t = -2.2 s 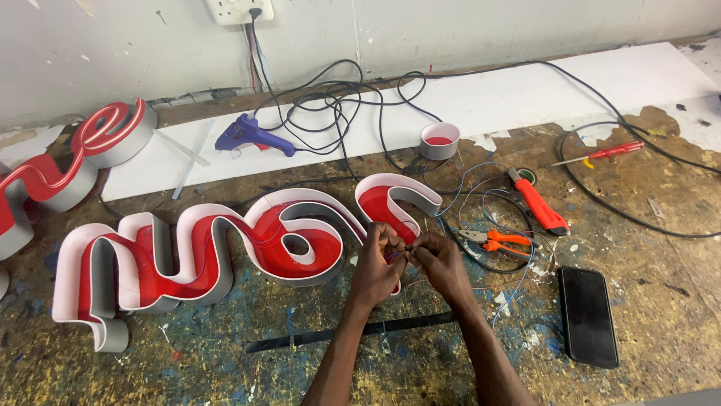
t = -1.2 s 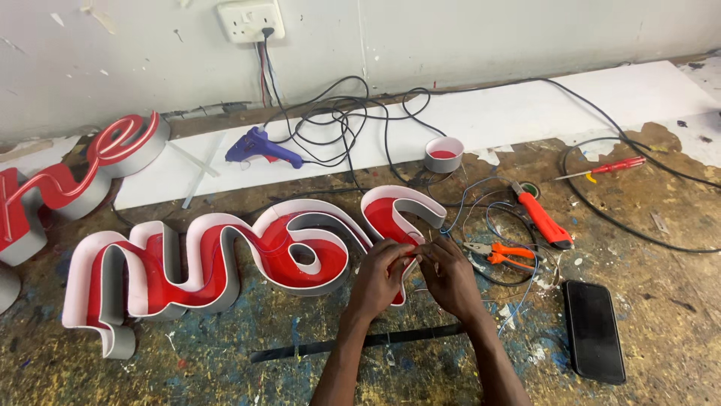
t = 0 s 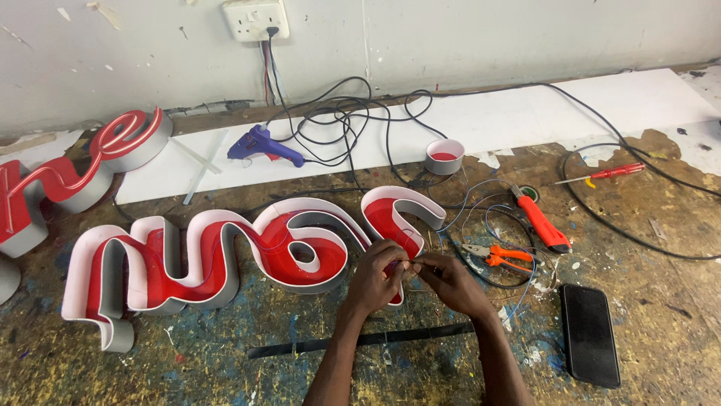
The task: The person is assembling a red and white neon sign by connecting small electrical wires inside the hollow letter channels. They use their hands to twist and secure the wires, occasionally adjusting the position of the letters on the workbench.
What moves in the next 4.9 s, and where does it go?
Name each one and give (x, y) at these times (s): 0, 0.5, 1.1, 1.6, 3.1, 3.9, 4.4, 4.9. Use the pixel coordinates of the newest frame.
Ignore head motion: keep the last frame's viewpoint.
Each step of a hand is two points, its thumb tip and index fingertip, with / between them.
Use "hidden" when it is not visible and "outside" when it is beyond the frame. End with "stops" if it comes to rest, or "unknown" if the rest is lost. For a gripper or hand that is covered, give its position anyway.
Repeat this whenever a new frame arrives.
thin blue sign wires: (410, 263) (412, 263) (411, 257) (412, 258) (412, 257) (409, 253) (409, 263) (391, 276)
left hand: (407, 258)/(409, 264) (410, 259)/(415, 256) (402, 255)/(408, 255) (407, 256)/(411, 259) (407, 257)/(412, 259) (392, 244)/(404, 240) (398, 250)/(407, 248) (459, 304)/(463, 305)
right hand: (418, 263)/(402, 263) (426, 259)/(412, 261) (413, 259)/(407, 249) (419, 258)/(412, 253) (417, 253)/(411, 256) (435, 242)/(427, 237) (478, 229)/(466, 234) (487, 260)/(485, 275)

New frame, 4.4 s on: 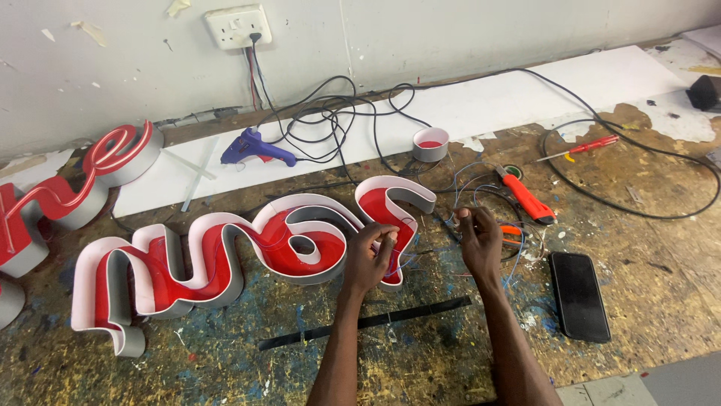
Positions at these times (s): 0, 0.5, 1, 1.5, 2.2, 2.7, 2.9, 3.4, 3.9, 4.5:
thin blue sign wires: (406, 246) (394, 257) stops
left hand: (394, 231)/(401, 229) (454, 278)/(459, 278) (457, 290)/(464, 291) (481, 302)/(468, 292) (460, 290)/(460, 293) (461, 296)/(461, 294) (460, 296)/(463, 291) (459, 293)/(461, 296) (459, 292)/(461, 296) (452, 261)/(456, 265)
right hand: (467, 206)/(456, 213) (478, 236)/(477, 250) (476, 255)/(467, 250) (480, 260)/(470, 254) (477, 262)/(470, 257) (476, 261)/(474, 253) (478, 261)/(474, 252) (480, 259)/(475, 254) (481, 259)/(473, 252) (471, 257)/(445, 257)

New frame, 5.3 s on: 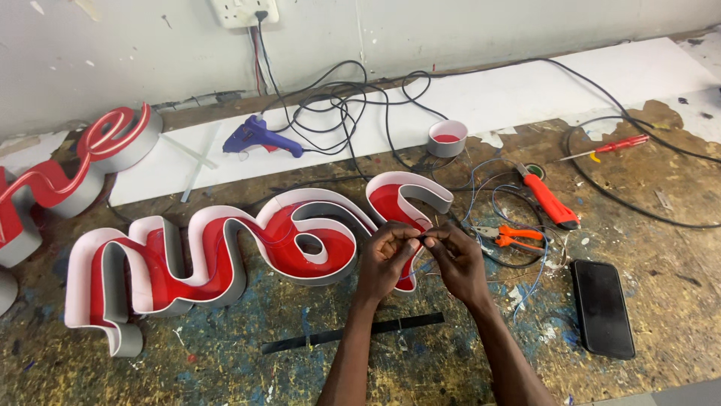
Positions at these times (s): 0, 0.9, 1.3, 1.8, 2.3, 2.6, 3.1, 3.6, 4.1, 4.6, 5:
thin blue sign wires: (412, 262) (415, 253) (417, 253) (421, 252) (399, 257) (397, 258) (399, 255) (413, 258) (422, 249) (398, 262) (391, 259)
short piece of black tape: (421, 237) (420, 248) (416, 251) (423, 247) (429, 243) (417, 218) (424, 225) (447, 225) (434, 242) (452, 211) (390, 267)
left hand: (415, 240)/(418, 232) (416, 251)/(421, 245) (415, 257)/(414, 251) (420, 248)/(423, 244) (386, 230)/(387, 228) (379, 245)/(388, 241) (385, 237)/(390, 238) (405, 238)/(407, 221) (419, 245)/(421, 232) (378, 246)/(384, 242) (382, 255)/(385, 253)
right hand: (429, 237)/(423, 236) (424, 246)/(418, 249) (426, 252)/(421, 253) (427, 246)/(419, 248) (437, 243)/(429, 242) (426, 223)/(416, 221) (434, 228)/(430, 227) (449, 223)/(443, 226) (440, 241)/(435, 248) (459, 215)/(458, 216) (403, 267)/(389, 268)

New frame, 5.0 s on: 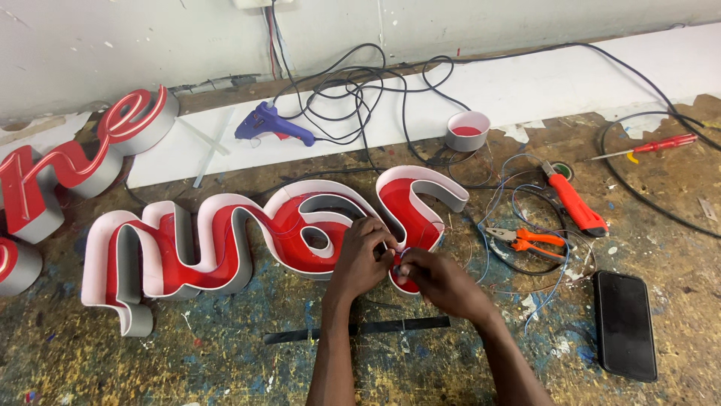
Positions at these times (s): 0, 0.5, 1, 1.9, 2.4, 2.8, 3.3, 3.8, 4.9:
thin blue sign wires: (400, 258) (420, 232) (424, 226) (421, 224) (427, 231) (426, 231) (425, 231) (423, 233) (417, 242)
short piece of black tape: (398, 267) (452, 235) (466, 218) (427, 231) (432, 233) (431, 232) (429, 233) (425, 237) (424, 261)
left hand: (391, 253)/(394, 251) (407, 244)/(408, 226) (417, 236)/(420, 234) (410, 230)/(415, 229) (419, 235)/(424, 229) (417, 237)/(417, 223) (418, 235)/(421, 230) (412, 236)/(417, 233) (414, 243)/(421, 242)
right hand: (411, 268)/(397, 268) (462, 234)/(450, 239) (479, 223)/(466, 226) (437, 232)/(428, 230) (434, 229)/(424, 236) (431, 233)/(423, 235) (428, 233)/(422, 235) (425, 237)/(418, 242) (427, 244)/(418, 246)

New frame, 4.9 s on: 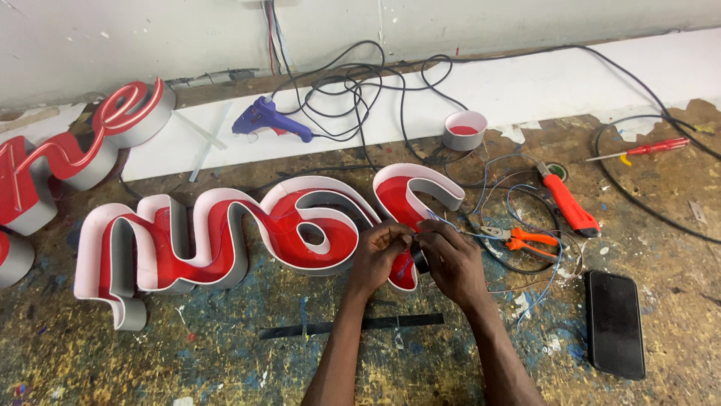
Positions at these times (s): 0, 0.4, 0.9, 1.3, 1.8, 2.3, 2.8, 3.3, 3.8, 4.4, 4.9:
short piece of black tape: (419, 256) (415, 248) (417, 243) (421, 239) (426, 234) (432, 231) (415, 246) (410, 250) (418, 245) (420, 235) (428, 222)
left hand: (409, 238)/(416, 237) (410, 245)/(417, 244) (410, 244)/(419, 246) (407, 242)/(412, 233) (413, 242)/(426, 241) (415, 241)/(427, 240) (413, 246)/(419, 252) (403, 241)/(414, 248) (408, 246)/(419, 252) (417, 242)/(415, 253) (416, 242)/(423, 243)
right hand: (422, 239)/(414, 241) (426, 237)/(419, 233) (428, 234)/(422, 228) (434, 233)/(426, 227) (433, 233)/(425, 228) (435, 225)/(432, 216) (427, 247)/(417, 236) (420, 248)/(412, 244) (429, 239)/(423, 234) (428, 235)/(427, 223) (431, 233)/(436, 221)

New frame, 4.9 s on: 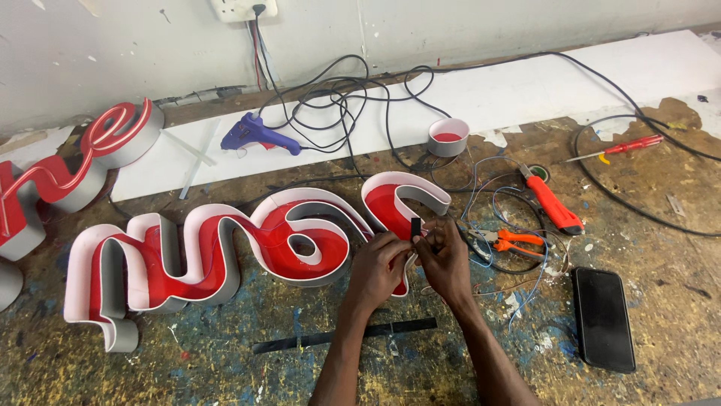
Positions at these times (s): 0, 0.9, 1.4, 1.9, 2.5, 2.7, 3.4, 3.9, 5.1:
thin blue sign wires: (412, 248) (404, 250) (397, 254) (404, 247) (405, 247) (405, 246) (404, 247) (404, 248) (396, 251)
short piece of black tape: (416, 228) (405, 249) (406, 266) (405, 247) (409, 235) (411, 229) (407, 241) (408, 234) (397, 244)
left hand: (406, 248)/(412, 249) (395, 253)/(404, 253) (396, 251)/(399, 255) (399, 255)/(404, 262) (404, 247)/(409, 254) (404, 247)/(408, 253) (402, 243)/(408, 248) (405, 247)/(405, 255) (391, 242)/(395, 249)
right hand: (420, 239)/(423, 227) (415, 246)/(405, 245) (407, 253)/(400, 253) (413, 245)/(406, 243) (413, 239)/(417, 226) (417, 236)/(420, 222) (409, 240)/(412, 226) (413, 241)/(418, 231) (402, 243)/(395, 245)

